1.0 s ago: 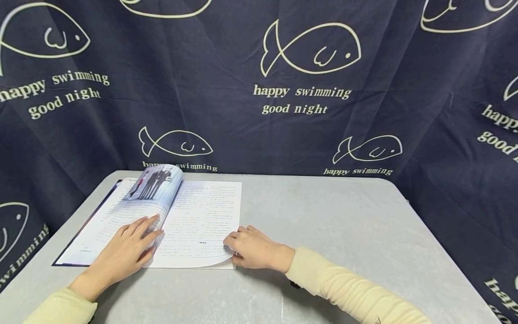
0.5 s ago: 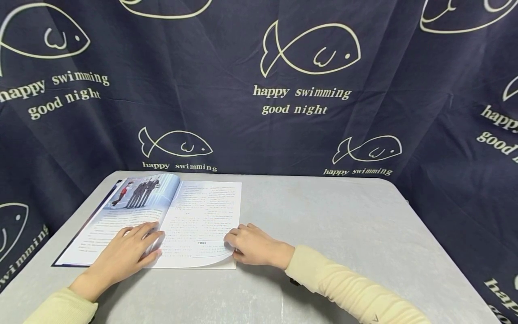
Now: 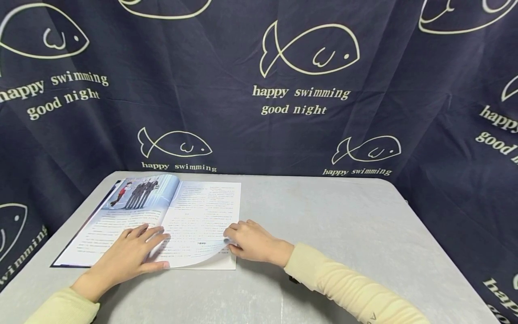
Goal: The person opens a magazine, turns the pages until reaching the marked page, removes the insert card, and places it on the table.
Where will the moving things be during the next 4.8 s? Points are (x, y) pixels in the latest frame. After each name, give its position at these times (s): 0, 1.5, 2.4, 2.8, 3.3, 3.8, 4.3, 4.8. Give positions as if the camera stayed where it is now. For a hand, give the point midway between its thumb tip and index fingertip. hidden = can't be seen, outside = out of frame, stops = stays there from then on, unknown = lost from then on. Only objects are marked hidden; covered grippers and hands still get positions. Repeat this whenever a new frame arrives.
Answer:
left hand: (172, 251) (171, 250) (168, 235) (167, 231) (170, 233) (171, 237) (171, 237) (169, 233)
right hand: (233, 244) (231, 231) (234, 222) (234, 227) (236, 229) (237, 226) (237, 218) (234, 218)

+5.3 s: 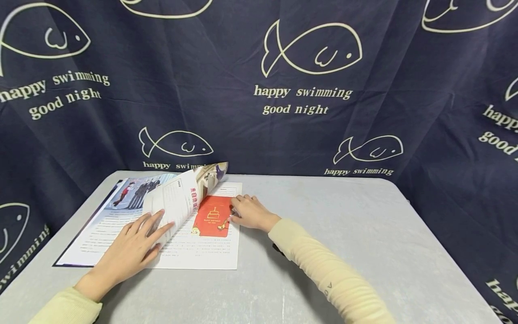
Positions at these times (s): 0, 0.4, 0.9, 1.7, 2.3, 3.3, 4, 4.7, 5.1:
right hand: (234, 213) (233, 208) (230, 207) (228, 206) (228, 207) (228, 206) (228, 205) (226, 201) (226, 199)

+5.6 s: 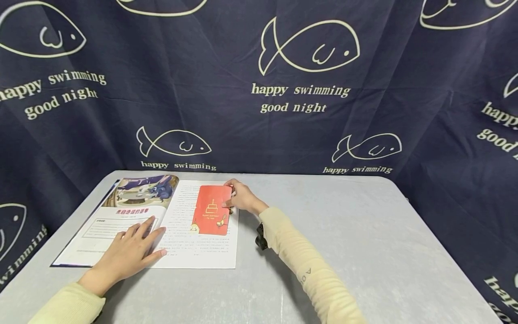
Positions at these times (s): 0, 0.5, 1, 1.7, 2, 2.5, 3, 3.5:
red birthday card: (211, 210) (215, 208) (229, 210) (248, 215) (258, 216) (267, 218) stops
right hand: (227, 196) (232, 194) (244, 197) (263, 202) (272, 203) (281, 205) stops

